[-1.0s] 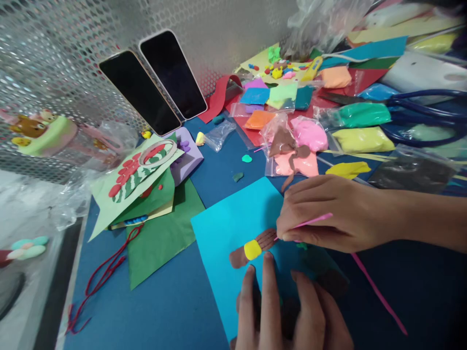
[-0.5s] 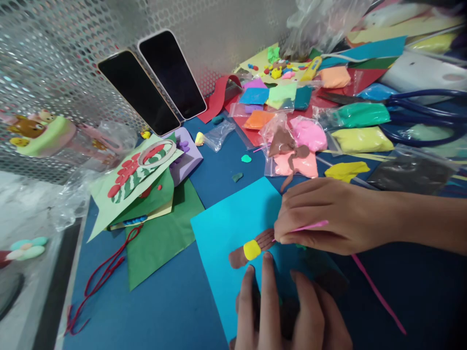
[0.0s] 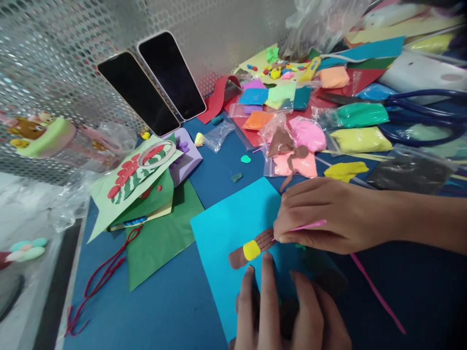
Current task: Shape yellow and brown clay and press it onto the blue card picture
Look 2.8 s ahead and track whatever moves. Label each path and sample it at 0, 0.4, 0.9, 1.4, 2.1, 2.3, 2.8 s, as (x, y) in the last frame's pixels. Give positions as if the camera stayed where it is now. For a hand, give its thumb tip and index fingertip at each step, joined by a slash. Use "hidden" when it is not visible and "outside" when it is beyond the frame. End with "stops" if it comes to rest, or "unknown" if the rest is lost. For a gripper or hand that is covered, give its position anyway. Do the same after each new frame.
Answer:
pink clay sculpting tool: (301, 228) (301, 226) (300, 223) (306, 211) (304, 212) (300, 218) (302, 213)
left hand: (299, 287)/(303, 278) (300, 287)/(304, 278) (304, 288)/(316, 290) (300, 285)/(301, 277) (300, 285)/(311, 286) (302, 286)/(308, 283) (304, 287)/(305, 280)
right hand: (283, 237)/(279, 245) (285, 234)/(283, 244) (284, 228)/(290, 242) (286, 221)/(293, 236) (285, 221)/(292, 235) (286, 227)/(296, 242) (283, 223)/(290, 238)

